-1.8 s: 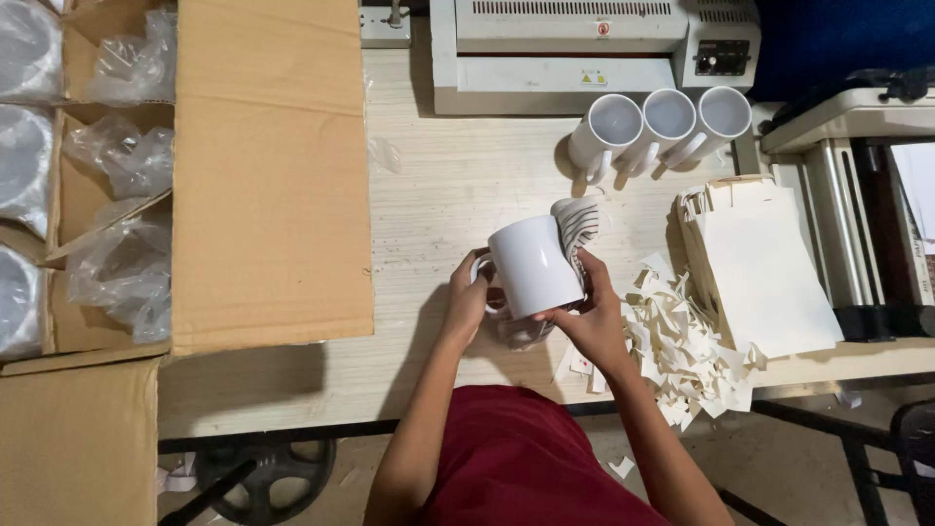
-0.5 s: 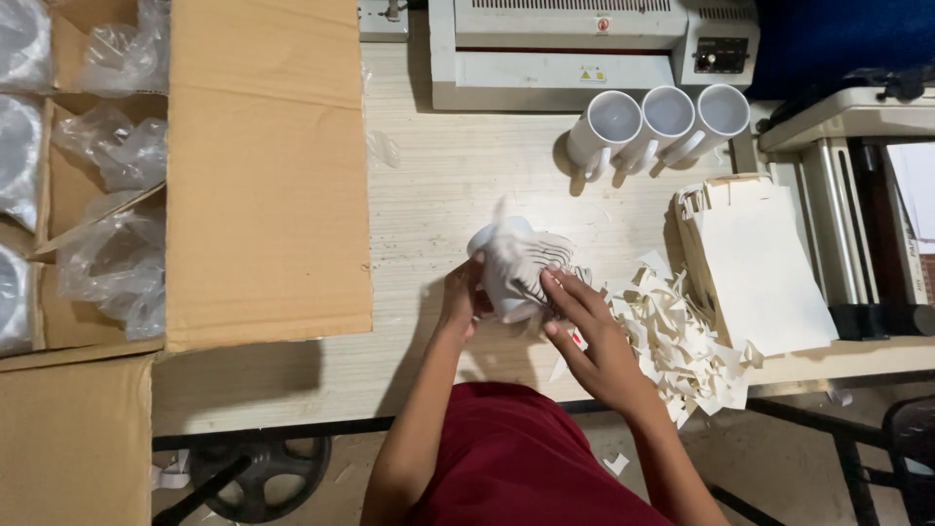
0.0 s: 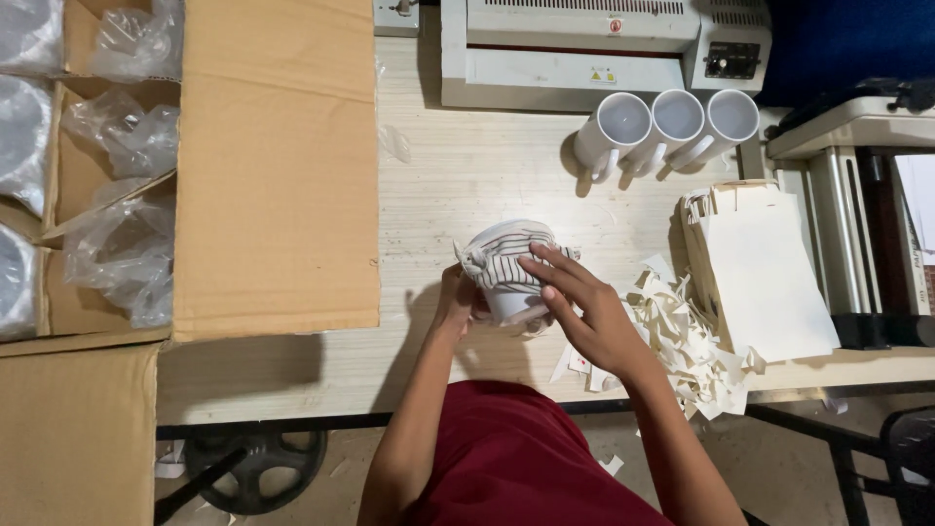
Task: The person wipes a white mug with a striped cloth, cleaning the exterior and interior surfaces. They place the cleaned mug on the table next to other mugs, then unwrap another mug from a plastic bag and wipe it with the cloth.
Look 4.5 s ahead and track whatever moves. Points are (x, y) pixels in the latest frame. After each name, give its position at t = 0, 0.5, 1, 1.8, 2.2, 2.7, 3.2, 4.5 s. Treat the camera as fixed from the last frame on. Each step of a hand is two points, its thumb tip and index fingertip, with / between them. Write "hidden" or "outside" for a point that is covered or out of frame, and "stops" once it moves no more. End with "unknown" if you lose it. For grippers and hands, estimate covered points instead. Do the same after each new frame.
white ceramic mug: (508, 269) (467, 256) (497, 247) (535, 249) (570, 254) (553, 260) (540, 269) (521, 252)
striped cloth: (508, 260) (494, 252) (546, 277) (578, 258) (563, 322) (561, 332) (580, 291) (556, 264)
left hand: (480, 262)/(492, 274) (440, 241)/(446, 241) (454, 244)/(483, 258) (507, 265)/(513, 261) (546, 267)/(542, 268) (568, 303)/(542, 286) (507, 246)/(520, 270) (460, 249)/(473, 239)
right hand: (544, 290)/(523, 259) (527, 285)/(512, 251) (525, 310)/(509, 288) (540, 284)/(598, 225) (624, 256)/(596, 247) (617, 259)/(568, 258) (546, 300)/(602, 251) (531, 324)/(526, 275)

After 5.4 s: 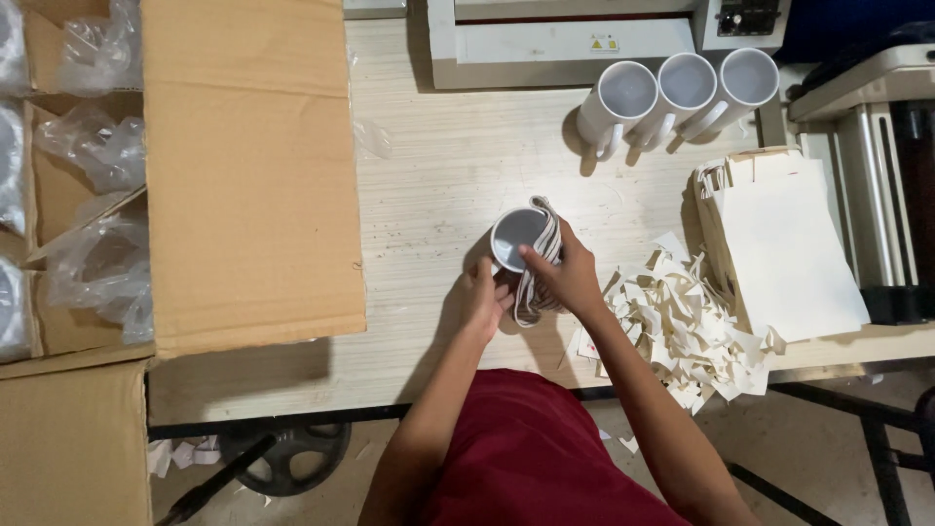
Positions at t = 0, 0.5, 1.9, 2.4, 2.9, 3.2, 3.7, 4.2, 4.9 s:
white ceramic mug: (520, 245) (518, 229) (523, 227) (514, 229) stops
striped cloth: (541, 266) (567, 259) (538, 279) (541, 285) (535, 233) (543, 229) (547, 274) (544, 231) (543, 234)
left hand: (487, 258)/(488, 263) (487, 243)/(499, 255) (490, 255)/(494, 244) (494, 249)/(495, 258) (490, 263)/(492, 257) (494, 250)/(498, 252) stops
right hand: (518, 251)/(542, 208) (622, 245)/(589, 258) (488, 304)/(513, 254) (499, 229)/(538, 173) (484, 280)/(490, 222) (504, 293)/(518, 231) (499, 233)/(525, 178) (511, 250)/(537, 194) (476, 265)/(502, 199)

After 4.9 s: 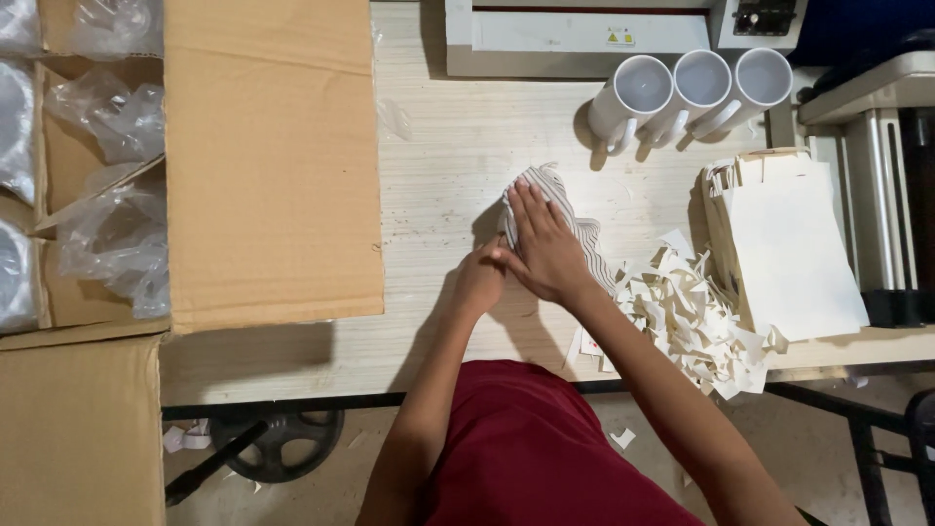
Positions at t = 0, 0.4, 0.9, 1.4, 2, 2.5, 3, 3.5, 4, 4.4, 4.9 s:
striped cloth: (557, 224) (548, 218) (558, 228) (566, 240) (544, 230) (543, 251) (563, 261) (546, 284) (552, 288) (527, 305) (530, 315)
left hand: (503, 248)/(508, 242) (501, 251)/(505, 243) (509, 241)/(508, 244) (506, 243)/(508, 245) (501, 252)/(504, 247) (508, 244)/(507, 256) (508, 238)/(512, 240) (510, 260)/(502, 258) (513, 263)/(506, 262) stops
right hand: (489, 252)/(516, 188) (494, 254)/(508, 193) (508, 255)/(556, 196) (493, 299)/(515, 229) (488, 246)/(514, 178) (506, 225)/(534, 168) (545, 256)/(560, 228) (543, 268)/(558, 242) (553, 279)/(553, 229) (547, 278)/(540, 263) (539, 316)/(529, 260)

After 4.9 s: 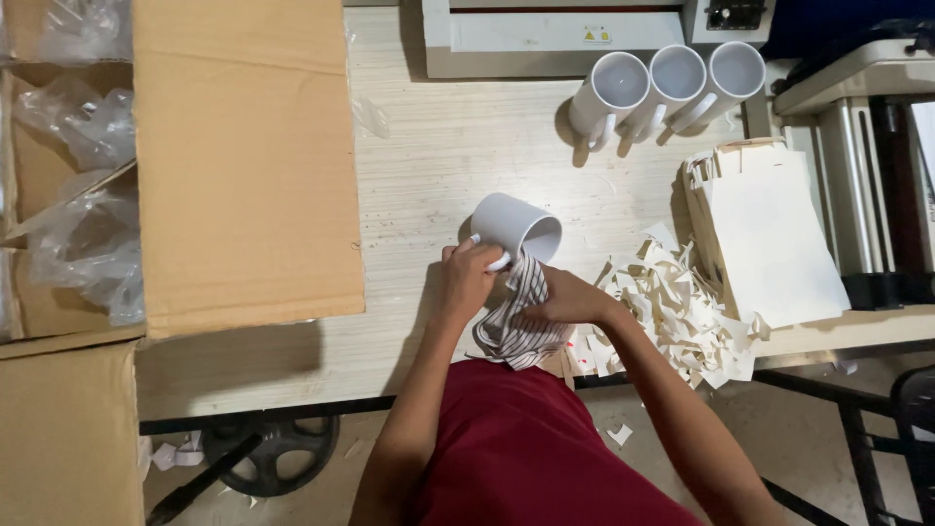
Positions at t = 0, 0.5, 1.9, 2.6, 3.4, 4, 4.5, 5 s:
white ceramic mug: (516, 229) (509, 235) (482, 238) (477, 246) (479, 232) (523, 255) (531, 264) (502, 250)
striped cloth: (519, 314) (545, 277) (587, 268) (520, 265) (513, 247) (540, 303) (572, 283) (555, 252)
left hand: (497, 264)/(500, 261) (502, 258)/(499, 251) (463, 257)/(459, 261) (495, 277)/(457, 213) (485, 266)/(454, 218) (509, 282)/(482, 227) (523, 301)/(495, 240) (501, 271)/(467, 239)
right hand: (527, 315)/(515, 260) (565, 248)/(542, 219) (649, 234)/(614, 220) (539, 265)/(516, 249) (510, 278)/(503, 254) (580, 231)/(529, 234) (599, 232)/(559, 245) (551, 271)/(549, 257)

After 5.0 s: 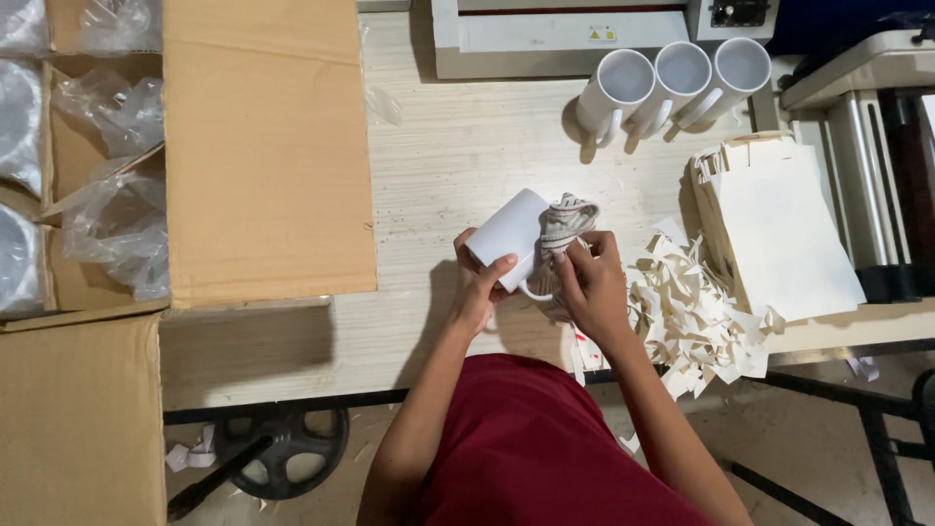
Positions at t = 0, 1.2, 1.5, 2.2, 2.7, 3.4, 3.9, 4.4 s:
white ceramic mug: (513, 240) (503, 237) (497, 225) (497, 234) (507, 233) (516, 236) (523, 241) (526, 235)
striped cloth: (564, 238) (534, 276) (526, 278) (530, 266) (540, 262) (561, 251) (569, 263) (575, 246)
left hand: (511, 258)/(479, 231) (493, 249)/(480, 243) (485, 240)/(465, 235) (488, 246)/(475, 246) (494, 249)/(487, 241) (506, 251)/(506, 239) (512, 254)/(494, 248) (515, 251)/(494, 244)
right hand: (561, 256)/(558, 244) (562, 298)/(528, 255) (529, 317)/(532, 277) (540, 287)/(531, 269) (529, 292)/(535, 275) (520, 282)/(581, 234) (592, 266)/(586, 247) (524, 289)/(589, 247)

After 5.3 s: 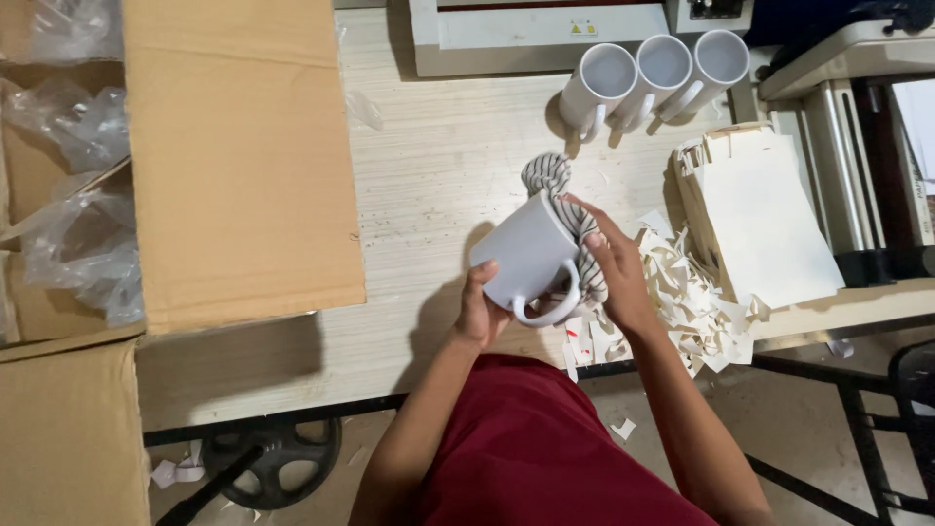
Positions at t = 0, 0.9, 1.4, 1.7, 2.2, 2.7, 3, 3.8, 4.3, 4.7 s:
white ceramic mug: (524, 254) (515, 255) (498, 222) (512, 215) (506, 226) (494, 234) (499, 234) (510, 230) stops
striped cloth: (570, 222) (555, 233) (562, 286) (549, 261) (537, 257) (472, 194) (463, 201) (486, 301) (486, 276) (486, 288)
left hand: (491, 264)/(526, 250) (496, 273)/(500, 236) (512, 260)/(492, 189) (521, 250)/(511, 175) (488, 255)/(474, 222) (489, 258)/(474, 245) (489, 259)/(477, 236) (467, 255)/(476, 222) (472, 264)/(473, 247) (467, 262)/(475, 224)
right hand: (588, 232)/(567, 203) (579, 239)/(558, 209) (603, 260)/(584, 258) (580, 228)/(568, 220) (542, 225)/(550, 218) (489, 220)/(476, 212) (487, 212)/(477, 204) (486, 266)/(505, 273) (470, 221)/(486, 223) (479, 241)/(496, 242)

